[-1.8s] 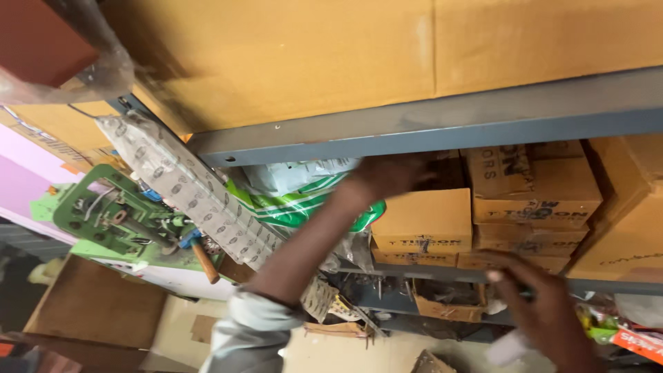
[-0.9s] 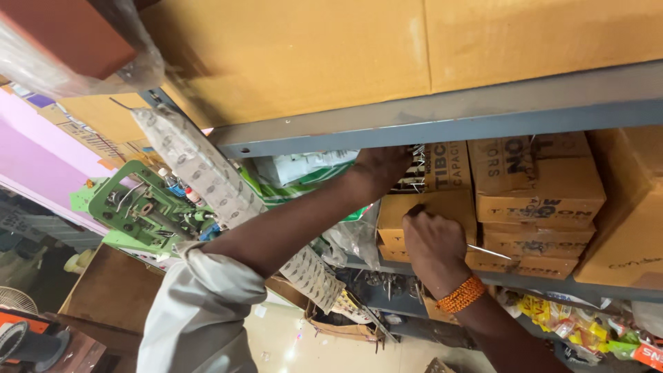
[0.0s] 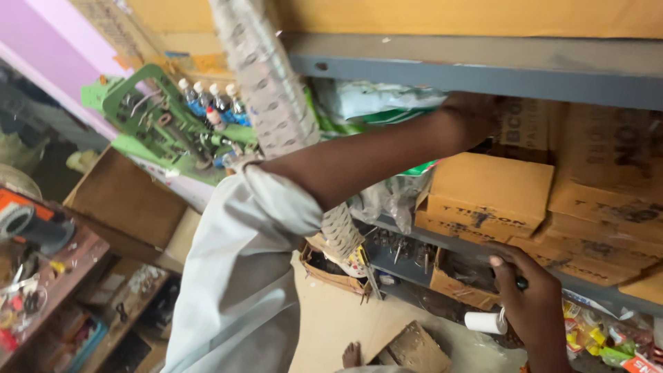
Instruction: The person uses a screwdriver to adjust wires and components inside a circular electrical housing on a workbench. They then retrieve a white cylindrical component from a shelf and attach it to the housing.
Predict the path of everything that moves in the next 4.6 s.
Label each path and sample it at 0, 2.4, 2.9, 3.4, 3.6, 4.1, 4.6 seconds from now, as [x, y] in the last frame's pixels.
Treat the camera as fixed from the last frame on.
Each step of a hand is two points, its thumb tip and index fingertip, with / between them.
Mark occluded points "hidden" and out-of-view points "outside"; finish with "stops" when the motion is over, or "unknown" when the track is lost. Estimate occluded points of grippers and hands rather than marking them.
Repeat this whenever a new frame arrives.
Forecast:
white cylindrical capacitor with wires: [485, 322] hidden hidden hidden [522, 191] [513, 181] [483, 170]
small open Tibcon cardboard box: [491, 181] hidden hidden [458, 204] [476, 197] [500, 195] [498, 193]

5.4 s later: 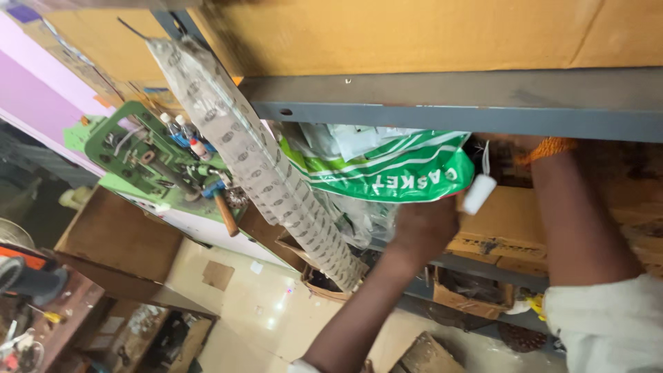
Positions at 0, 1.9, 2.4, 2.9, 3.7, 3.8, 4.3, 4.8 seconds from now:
white cylindrical capacitor with wires: [478, 195] hidden hidden outside outside outside outside outside
small open Tibcon cardboard box: [497, 212] [492, 149] hidden hidden hidden hidden hidden hidden
green and white plastic bag: [383, 166] [395, 152] hidden hidden hidden hidden hidden hidden
left hand: [456, 201]/[456, 178] [402, 150]/[380, 121] [342, 372]/[349, 325] unknown

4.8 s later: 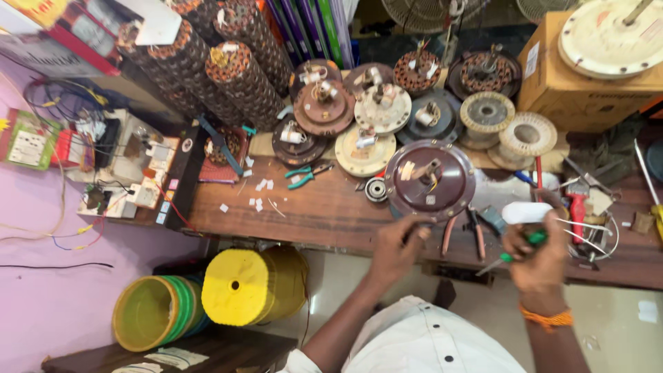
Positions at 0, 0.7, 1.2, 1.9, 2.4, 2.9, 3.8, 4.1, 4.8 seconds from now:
white cylindrical capacitor with wires: [526, 213] [469, 212] [454, 175] [434, 186] [425, 188] [424, 190] [418, 186] [412, 181] [415, 182]
green-handled screwdriver: [515, 252] [491, 257] hidden hidden hidden [441, 251] [485, 232] [445, 245] [442, 241]
left hand: [429, 228]/[430, 212] [428, 178]/[421, 158] [436, 171]/[435, 153] [436, 177]/[437, 161] [437, 175]/[437, 165] [416, 163]/[432, 166] [429, 177]/[429, 163] [426, 177]/[425, 155] [426, 179]/[432, 159]
right hand: [545, 215]/[534, 199] [482, 218]/[478, 208] [460, 184]/[462, 170] [439, 192]/[442, 190] [440, 198]/[439, 184] [433, 206]/[428, 206] [482, 183]/[472, 185] [428, 199]/[422, 200] [418, 203]/[415, 202]

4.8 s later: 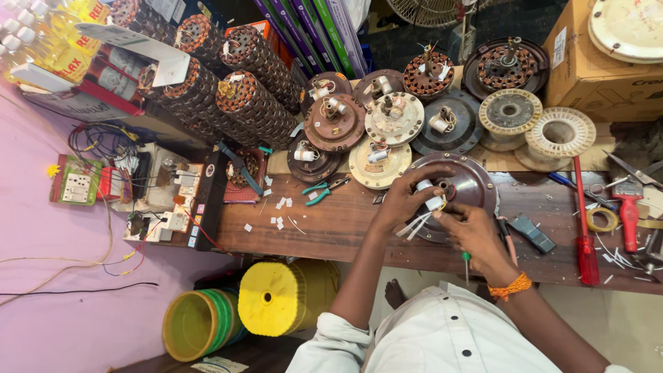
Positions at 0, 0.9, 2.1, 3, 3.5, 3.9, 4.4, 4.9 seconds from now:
green-handled screwdriver: [466, 256] hidden hidden [502, 231] [505, 230] [506, 230] [509, 229] hidden
left hand: [442, 193]/[447, 172] [446, 191]/[454, 176] [362, 186]/[383, 184] [427, 191]/[422, 180] [453, 192]/[462, 156] [438, 193]/[454, 166] [422, 240]/[425, 223] [438, 229]/[440, 222]
right hand: [437, 217]/[435, 215] [483, 209]/[487, 202] [509, 201]/[499, 200] [479, 213]/[481, 204] [477, 215]/[481, 211] [479, 209]/[478, 210] [487, 212]/[484, 205] [448, 236]/[451, 215]

